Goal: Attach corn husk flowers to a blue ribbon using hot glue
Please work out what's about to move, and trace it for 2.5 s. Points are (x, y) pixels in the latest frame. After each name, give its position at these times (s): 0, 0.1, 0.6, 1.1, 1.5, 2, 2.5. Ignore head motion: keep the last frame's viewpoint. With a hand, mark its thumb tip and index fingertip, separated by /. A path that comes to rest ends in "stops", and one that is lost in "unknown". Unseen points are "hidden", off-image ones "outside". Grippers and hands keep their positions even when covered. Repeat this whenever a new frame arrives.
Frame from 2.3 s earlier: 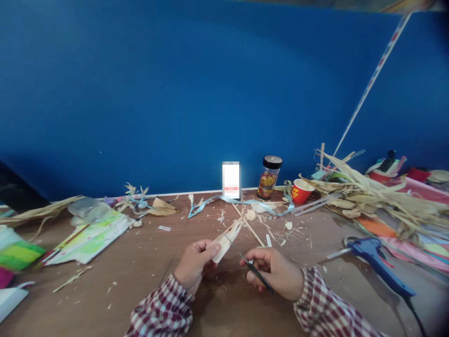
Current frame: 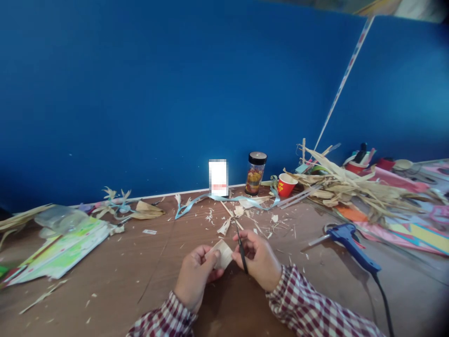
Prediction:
black-handled scissors: (241, 249) (243, 248) (246, 241) (238, 264) stops
pale flat corn husk piece: (222, 254) (222, 254) (218, 249) (203, 239) (208, 244) stops
left hand: (223, 250)/(218, 256) (223, 250)/(217, 256) (217, 246)/(213, 251) (204, 236)/(198, 241) (208, 240)/(203, 245) (210, 242)/(204, 247) (210, 242)/(204, 247)
right hand: (233, 255)/(234, 241) (232, 255)/(235, 241) (236, 248)/(238, 236) (233, 276)/(229, 267) (233, 271)/(230, 266) stops

